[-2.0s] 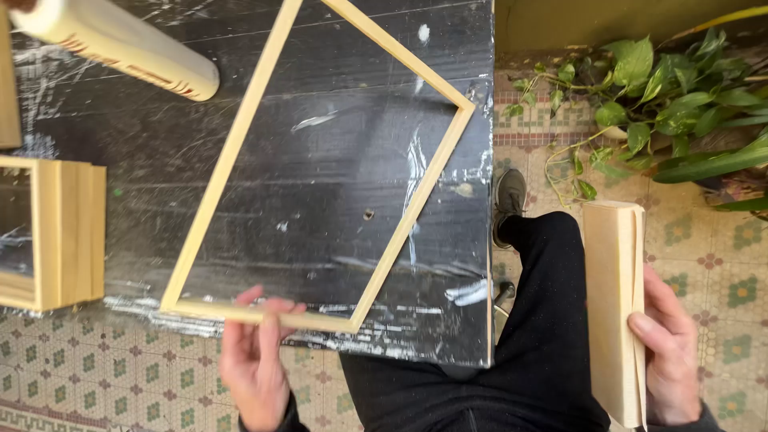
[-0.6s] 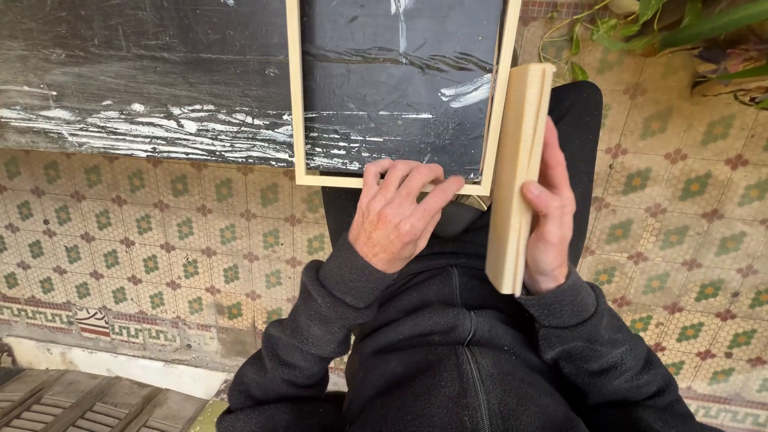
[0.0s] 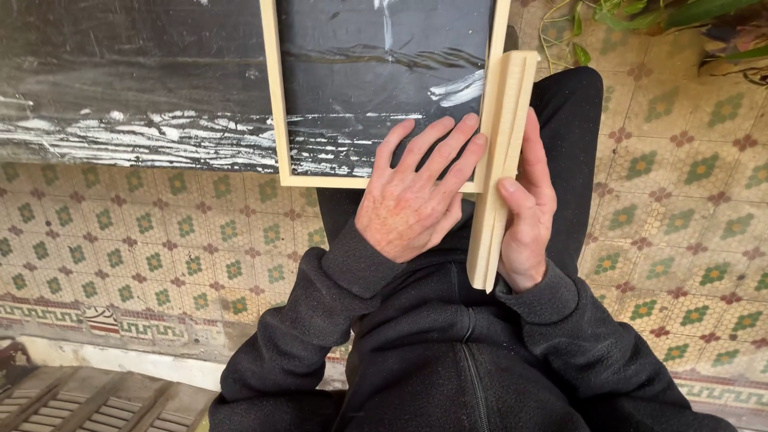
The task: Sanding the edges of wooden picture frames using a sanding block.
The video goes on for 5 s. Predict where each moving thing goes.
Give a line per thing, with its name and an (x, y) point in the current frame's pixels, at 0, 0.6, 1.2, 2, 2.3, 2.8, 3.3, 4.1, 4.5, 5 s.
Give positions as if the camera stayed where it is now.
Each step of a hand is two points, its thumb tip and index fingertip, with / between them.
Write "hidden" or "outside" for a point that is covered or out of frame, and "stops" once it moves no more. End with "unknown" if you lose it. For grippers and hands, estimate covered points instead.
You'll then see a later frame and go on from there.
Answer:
light wooden picture frame: (386, 66) (379, 53) (376, 47) (376, 85) (371, 75) (373, 48) (387, 60) (387, 5) (377, 9) outside
long wooden sanding block: (502, 168) (487, 185) (478, 102) (491, 163) (487, 171) (482, 186) (511, 84) (504, 101) (518, 77) (527, 94)
left hand: (456, 189)/(478, 131) (450, 190)/(469, 129) (445, 188)/(460, 128) (455, 192)/(467, 130) (451, 192)/(464, 127) (452, 194)/(463, 132) (459, 202)/(468, 141) (457, 191)/(471, 130) stops
right hand: (507, 180)/(529, 108) (482, 171)/(516, 104) (467, 90)/(482, 34) (488, 166)/(514, 107) (487, 146)/(518, 83) (486, 159)/(514, 96) (497, 143)/(531, 77) (501, 77)/(534, 9) (517, 46)/outside (516, 85)/outside

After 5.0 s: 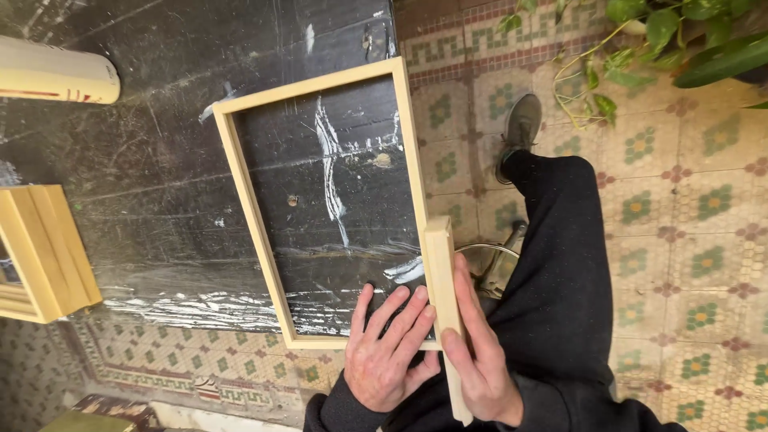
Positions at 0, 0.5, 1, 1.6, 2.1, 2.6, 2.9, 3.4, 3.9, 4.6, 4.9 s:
light wooden picture frame: (334, 210) (331, 216) (355, 220) (363, 207) (363, 213) (353, 220) (341, 216) (337, 204) (336, 219) (340, 215) (354, 220)
long wooden sanding block: (448, 317) (438, 289) (434, 186) (428, 108) (453, 227) (450, 262) (420, 85) (420, 113) (432, 200) (434, 201) (460, 319)
left hand: (435, 352)/(429, 309) (436, 356)/(427, 314) (436, 355)/(435, 310) (436, 351)/(436, 311) (437, 353)/(438, 313) (441, 356)/(438, 311) (442, 357)/(435, 312) (443, 356)/(431, 311) (438, 352)/(427, 312) (442, 348)/(437, 299) (446, 344)/(441, 293)
right hand: (444, 301)/(455, 235) (433, 260)/(445, 191) (429, 194)/(443, 134) (418, 112)/(435, 51) (440, 239)/(465, 174) (444, 247)/(462, 179) (423, 106)/(437, 47) (422, 131)/(434, 73) (429, 194)/(440, 134) (440, 200)/(447, 155) (454, 306)/(465, 243)

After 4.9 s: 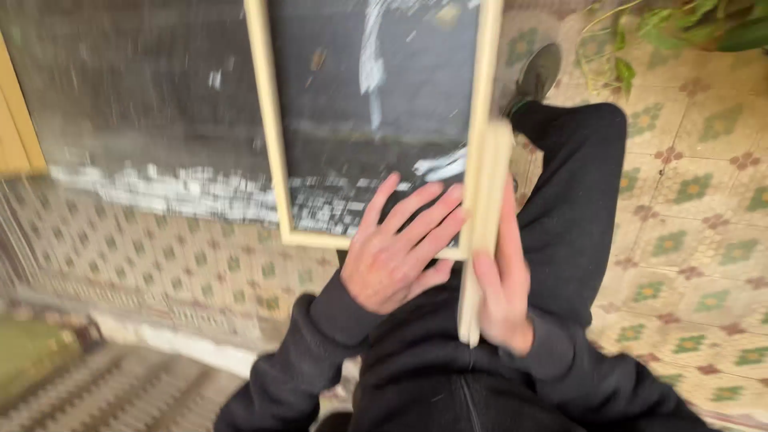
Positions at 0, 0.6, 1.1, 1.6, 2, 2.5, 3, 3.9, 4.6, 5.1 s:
light wooden picture frame: (376, 102) (392, 147) (392, 140) (394, 128) (395, 138) (407, 100) (403, 94) (400, 101) (387, 118) (384, 125)
long wooden sanding block: (485, 230) (508, 162) (525, 92) (521, 97) (518, 101) (544, 14) (525, 31) (534, 50) (501, 137) (491, 144)
left hand: (449, 263)/(461, 204) (462, 265)/(476, 217) (461, 271)/(472, 225) (454, 264)/(472, 217) (456, 258)/(472, 215) (457, 256)/(474, 214) (455, 257)/(475, 212) (451, 260)/(467, 217) (453, 265)/(462, 216) (450, 267)/(460, 221)
right hand: (483, 214)/(511, 145) (502, 179)/(553, 113) (534, 77)/(557, 17) unknown

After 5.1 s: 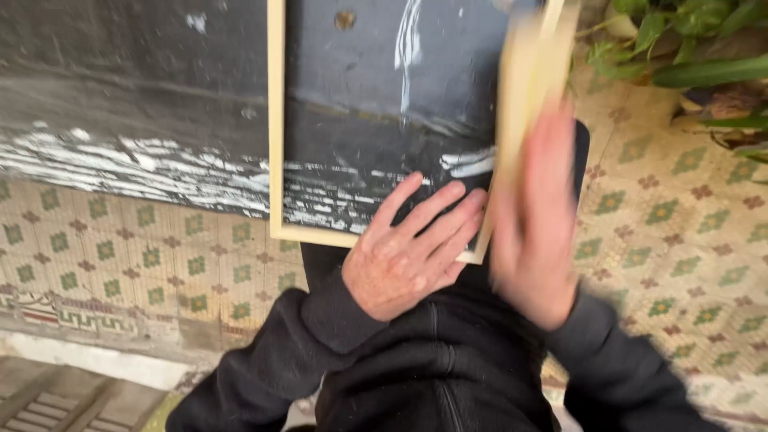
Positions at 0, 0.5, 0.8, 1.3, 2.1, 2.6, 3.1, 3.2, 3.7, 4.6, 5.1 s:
light wooden picture frame: (398, 98) (402, 117) (403, 99) (407, 80) (405, 70) (409, 76) (349, 66) (360, 56) (378, 110) (295, 112) (370, 79)
long wooden sanding block: (528, 126) (618, 149) (553, 223) (557, 65) outside (596, 194) (603, 198) (611, 198) (596, 224) (577, 226) (585, 225)
left hand: (459, 257)/(479, 209) (457, 242)/(481, 199) (460, 245)/(476, 200) (451, 253)/(477, 214) (462, 249)/(491, 215) outside outside outside outside outside outside
right hand: (509, 174)/(544, 116) (627, 146)/(631, 119) (557, 234)/(578, 198) (559, 66)/(601, 5) outside (596, 196)/(620, 158) (598, 204)/(628, 166) (603, 208)/(635, 170) (595, 231)/(629, 186) (575, 233)/(608, 188) (584, 237)/(615, 192)

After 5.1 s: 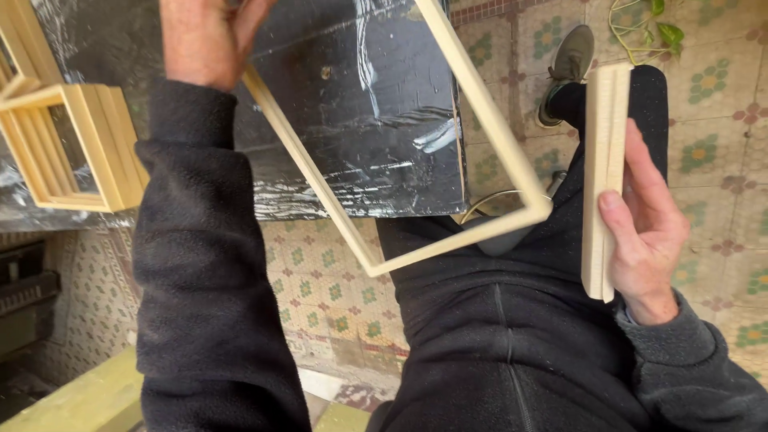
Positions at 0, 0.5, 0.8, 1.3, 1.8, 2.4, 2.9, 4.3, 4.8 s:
light wooden picture frame: (366, 108) (380, 117) (382, 124) (363, 139) (362, 144) (363, 149) (366, 146) (362, 147) (361, 141)
long wooden sanding block: (605, 182) (530, 213) (519, 214) (512, 212) (532, 194) (517, 201) (520, 199) (513, 120) (501, 167)
left hand: (265, 2)/outside (263, 150)/(258, 146) (269, 154)/(264, 152) (471, 238)/(444, 167) (476, 222)/(471, 165) (478, 222)/(475, 196) (483, 220)/(474, 201) (465, 223)/(474, 181) (465, 223)/(469, 178)
right hand: (605, 196)/(632, 138) (533, 235)/(549, 177) (518, 236)/(538, 179) (508, 236)/(532, 184) (530, 213)/(561, 163) (520, 221)/(540, 173) (520, 220)/(541, 171) (507, 140)/(542, 84) (488, 180)/(527, 111)

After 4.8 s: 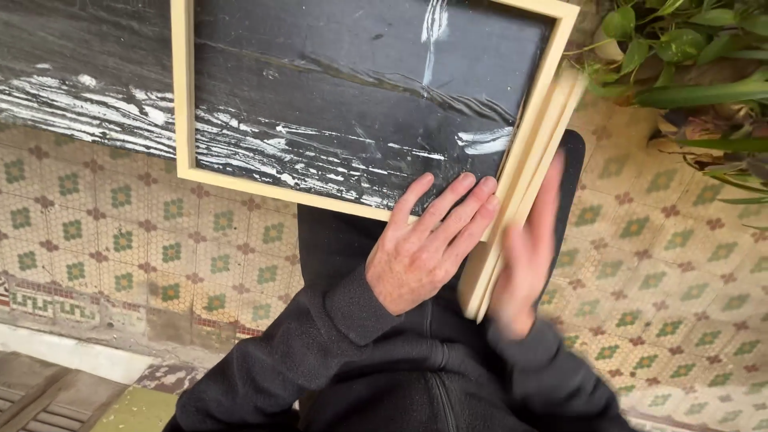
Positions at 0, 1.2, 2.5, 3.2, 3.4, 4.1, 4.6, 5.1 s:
light wooden picture frame: (362, 102) (362, 96) (381, 65) (384, 76) (371, 76) (380, 90) (380, 87) (375, 93)
long wooden sanding block: (523, 192) (547, 115) (549, 80) (525, 126) (519, 140) (558, 89) (581, 66) (559, 138)
left hand: (461, 235)/(490, 194) (453, 233)/(485, 194) (440, 230)/(471, 194) (455, 217)/(486, 184) (453, 217)/(485, 183) (464, 220)/(499, 181) (470, 233)/(502, 192) (466, 234)/(497, 192)
right hand: (516, 204)/(558, 145) (545, 133)/(588, 75) (532, 132)/(567, 59) (529, 117)/(553, 82) (513, 154)/(541, 105) (579, 69)/(596, 25) (587, 71)/(627, 5) (537, 178)/(581, 111)

